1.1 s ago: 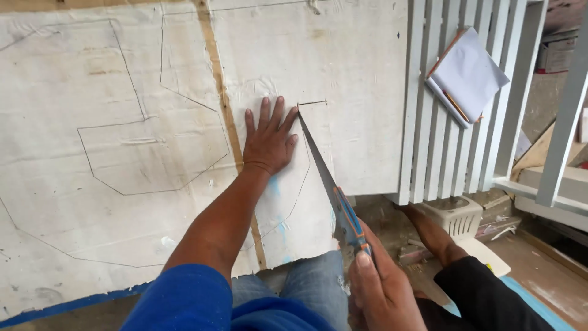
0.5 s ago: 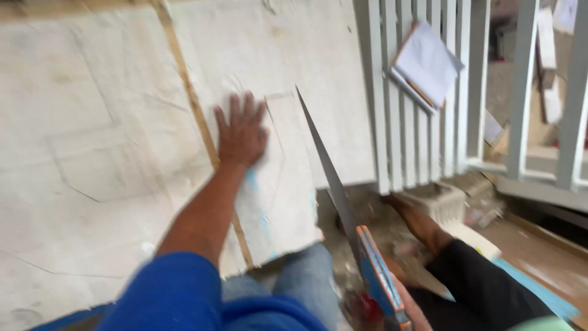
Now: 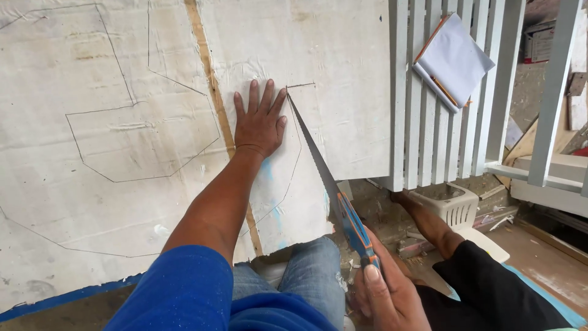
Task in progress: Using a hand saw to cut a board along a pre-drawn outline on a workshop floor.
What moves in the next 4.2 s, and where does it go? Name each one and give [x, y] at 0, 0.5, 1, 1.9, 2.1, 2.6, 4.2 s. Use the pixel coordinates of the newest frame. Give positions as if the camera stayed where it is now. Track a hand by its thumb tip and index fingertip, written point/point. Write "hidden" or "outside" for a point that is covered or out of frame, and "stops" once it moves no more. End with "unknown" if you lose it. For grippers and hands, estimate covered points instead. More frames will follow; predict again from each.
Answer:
hand saw with blue and orange handle: [332, 187] [330, 179] [319, 146] [354, 213] [334, 196] [335, 195] [344, 201]
right hand: [368, 265]/[360, 222] [373, 256]/[360, 218] [358, 202]/[339, 185] [379, 287]/[369, 281] [377, 280]/[372, 247] [373, 262]/[364, 228] [381, 278]/[371, 245]

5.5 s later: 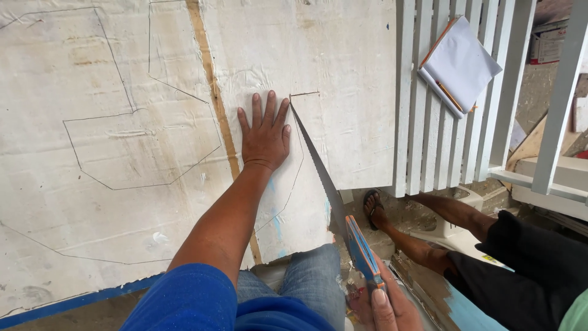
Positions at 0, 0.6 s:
hand saw with blue and orange handle: [336, 206] [335, 192]
right hand: [375, 285]/[370, 253] [370, 244]/[353, 211]

